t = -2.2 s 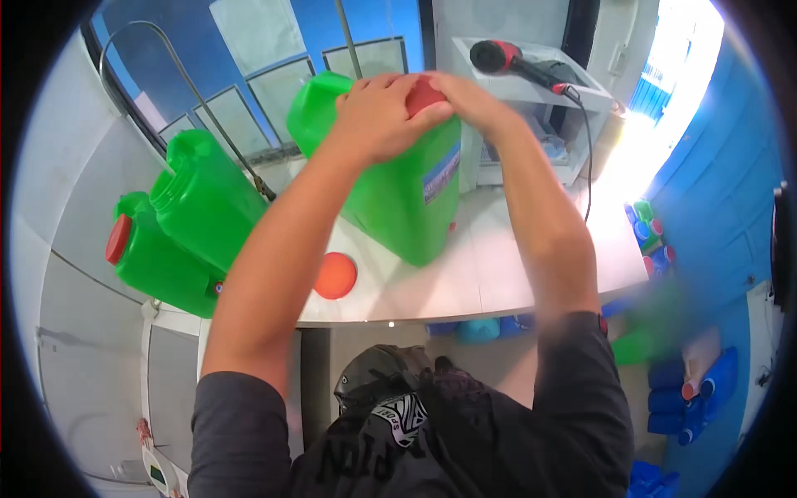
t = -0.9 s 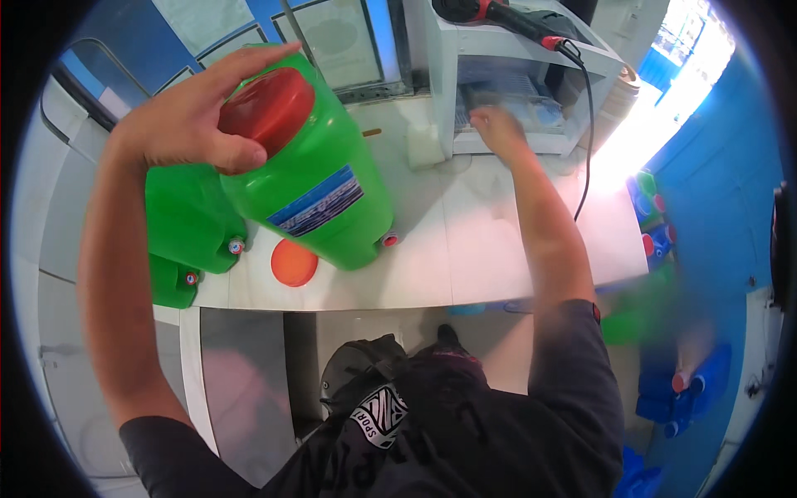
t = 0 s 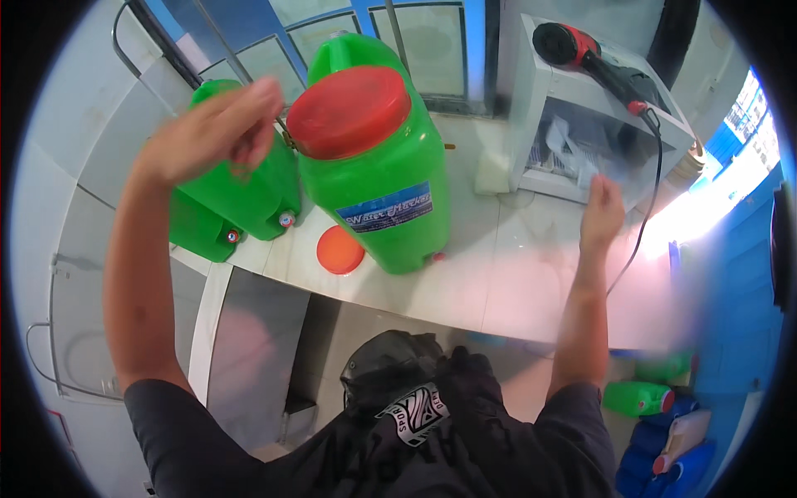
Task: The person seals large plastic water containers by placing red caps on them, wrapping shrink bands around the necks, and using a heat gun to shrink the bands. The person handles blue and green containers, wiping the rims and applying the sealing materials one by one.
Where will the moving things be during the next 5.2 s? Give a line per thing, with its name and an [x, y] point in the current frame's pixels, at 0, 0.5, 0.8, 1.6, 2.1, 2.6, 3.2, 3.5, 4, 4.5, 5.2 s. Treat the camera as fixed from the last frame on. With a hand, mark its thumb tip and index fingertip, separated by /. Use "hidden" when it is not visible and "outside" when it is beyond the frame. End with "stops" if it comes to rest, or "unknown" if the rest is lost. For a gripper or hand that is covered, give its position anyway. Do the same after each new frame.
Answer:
printed plastic shrink band: [573, 156] [421, 275] [449, 303] [342, 120] [356, 121] [365, 110] [352, 120] [350, 130] [353, 131] [363, 137] [364, 133]
red and black heat gun: [585, 60] [585, 60] [585, 60] [585, 60] [585, 60] [585, 60] [585, 60] [585, 60] [577, 50] [587, 45] [570, 326]
left hand: [263, 101]/[261, 138] [434, 270]/[450, 275] [445, 294]/[463, 305] [286, 108]/[274, 81] [327, 69]/[328, 47] [351, 67]/[340, 47] [331, 104]/[301, 59] [355, 141]/[311, 68] [309, 133]/[297, 23] [357, 155]/[419, 49] [320, 156]/[425, 52]
right hand: [595, 178]/[595, 176] [438, 337]/[446, 319] [453, 290]/[453, 284] [398, 90]/[449, 62] [396, 73]/[380, 68] [399, 61]/[396, 56] [403, 98]/[418, 75] [390, 149]/[441, 51] [569, 51]/[597, 37] [583, 69]/[606, 73] [625, 381]/[619, 328]

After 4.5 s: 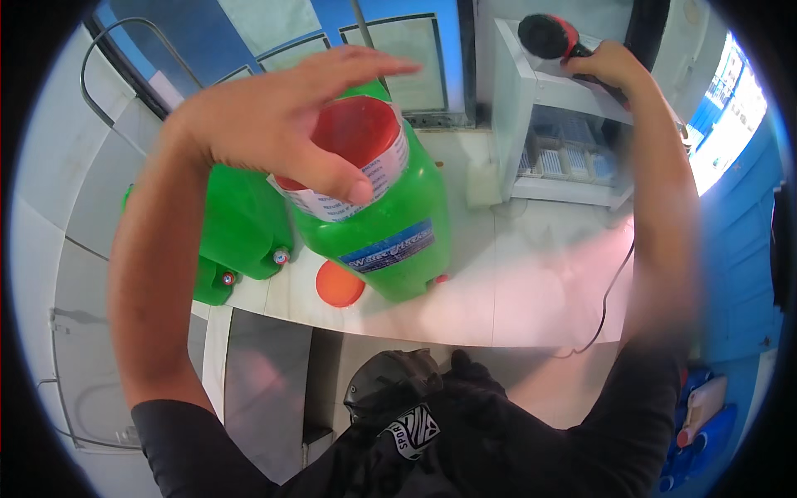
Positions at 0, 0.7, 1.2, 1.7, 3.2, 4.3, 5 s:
printed plastic shrink band: [355, 181] [355, 173] [353, 169] [344, 165] [344, 165] [393, 149] [413, 152]
red and black heat gun: [567, 45] [580, 334] [573, 307] [570, 301] [555, 297] [615, 47] [563, 58]
left hand: [352, 202]/[402, 76] [312, 204]/[409, 79] [332, 201]/[394, 78] [360, 92]/[375, 56] [330, 90]/[360, 64] [395, 150]/[362, 100] [399, 182]/[343, 104]
right hand: [565, 70]/[587, 70] [640, 380]/[629, 329] [574, 384]/[559, 334] [574, 376]/[548, 338] [570, 381]/[556, 361] [600, 65]/[604, 74] [383, 81]/[377, 75]

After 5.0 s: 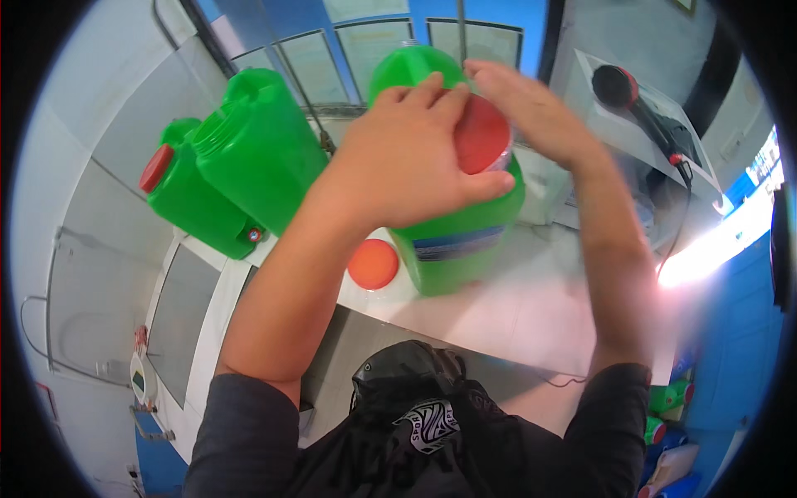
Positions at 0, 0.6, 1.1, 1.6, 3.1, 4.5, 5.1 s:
green water container with red cap and blue label: [451, 199] [460, 196] [464, 207] [444, 191] [422, 416] hidden hidden
printed plastic shrink band: [501, 157] [442, 162] [426, 149] [423, 153] [443, 421] hidden hidden
left hand: [490, 183]/[447, 93] [419, 190]/[396, 50] [453, 189]/[424, 29] [407, 102]/[412, 43] [429, 437]/[429, 424] [532, 405]/[530, 390] [318, 407]/[314, 399]
right hand: [492, 83]/[476, 74] [496, 67]/[468, 98] [485, 92]/[465, 100] [495, 188]/[493, 159] outside [598, 433]/[602, 422] [443, 370]/[439, 358]

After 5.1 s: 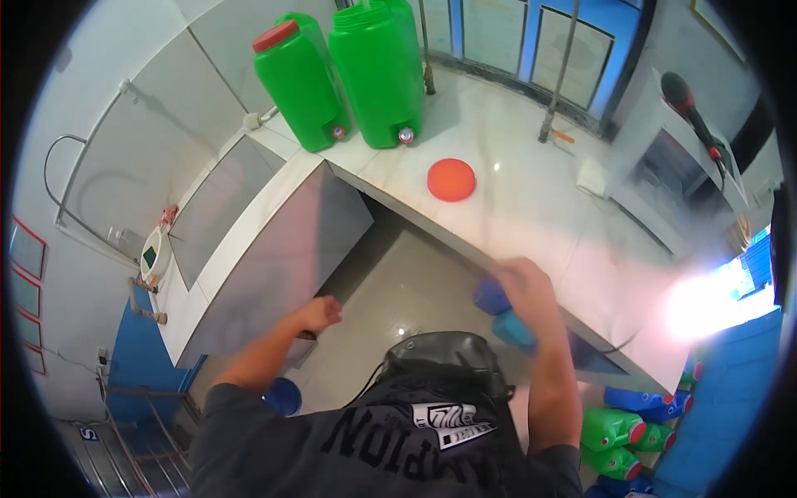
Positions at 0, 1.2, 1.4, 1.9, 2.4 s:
green water container with red cap: [301, 85] [296, 87] [288, 87] [336, 139] [452, 171]
left hand: [340, 314]/[338, 306] [291, 24]/[272, 33] [274, 31]/[259, 45] [378, 150]/[366, 119] [605, 275]/[617, 263]
right hand: [503, 277]/[501, 266] [443, 80]/[446, 79] [457, 78]/[457, 77] [486, 221]/[477, 226] [616, 235]/[578, 226]

